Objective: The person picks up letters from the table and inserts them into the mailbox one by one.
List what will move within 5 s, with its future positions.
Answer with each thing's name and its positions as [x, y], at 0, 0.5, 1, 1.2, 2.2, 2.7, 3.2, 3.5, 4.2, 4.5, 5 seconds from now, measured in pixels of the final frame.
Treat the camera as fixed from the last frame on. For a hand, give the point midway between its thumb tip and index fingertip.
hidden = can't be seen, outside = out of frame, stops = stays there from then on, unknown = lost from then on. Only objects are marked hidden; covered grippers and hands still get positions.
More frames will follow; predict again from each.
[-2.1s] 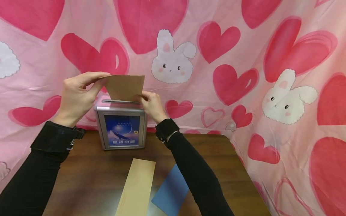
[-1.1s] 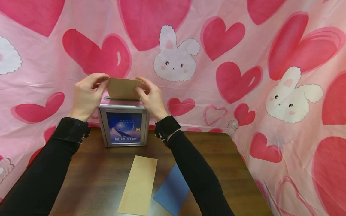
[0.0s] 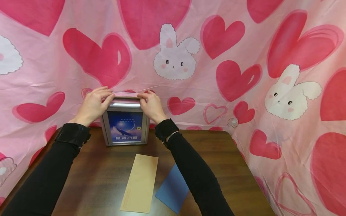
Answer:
tan envelope: [141, 183] [141, 183] [141, 183] [141, 183] [141, 183] [141, 181] [144, 181] [156, 174] [156, 161] [155, 154] [150, 138]
left hand: [111, 95] [112, 95] [108, 102] [108, 113] [132, 154] [137, 157] [138, 156] [142, 152] [143, 140] [143, 135] [134, 129]
right hand: [136, 96] [141, 97] [152, 109] [157, 121] [173, 165] [175, 172] [171, 177] [169, 174] [166, 174] [162, 171] [157, 148]

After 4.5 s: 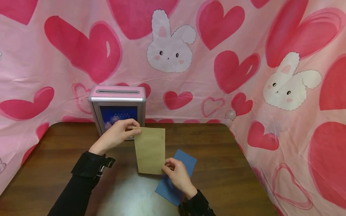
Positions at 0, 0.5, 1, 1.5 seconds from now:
tan envelope: [150, 151] [144, 134] [145, 133] [136, 118]
left hand: [137, 131] [127, 124] [123, 131] [113, 126]
right hand: [159, 167] [153, 143] [154, 126] [144, 100]

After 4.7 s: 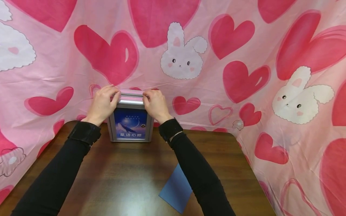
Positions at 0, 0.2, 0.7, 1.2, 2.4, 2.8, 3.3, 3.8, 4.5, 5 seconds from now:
blue envelope: [178, 186] [178, 186] [178, 186] [178, 186] [178, 186] [186, 185] [186, 183] [187, 170] [175, 140] [168, 120]
left hand: [117, 91] [117, 93] [126, 98] [154, 124] [171, 184] [170, 186] [169, 186] [168, 177] [156, 139] [145, 114]
right hand: [140, 94] [139, 98] [141, 102] [164, 125] [193, 168] [195, 171] [194, 168] [194, 156] [185, 141] [181, 122]

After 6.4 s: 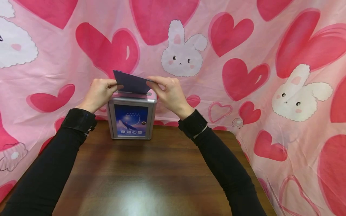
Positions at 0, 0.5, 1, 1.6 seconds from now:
left hand: [119, 86] [119, 88] [115, 78] [116, 91]
right hand: [142, 82] [137, 74] [136, 83] [134, 95]

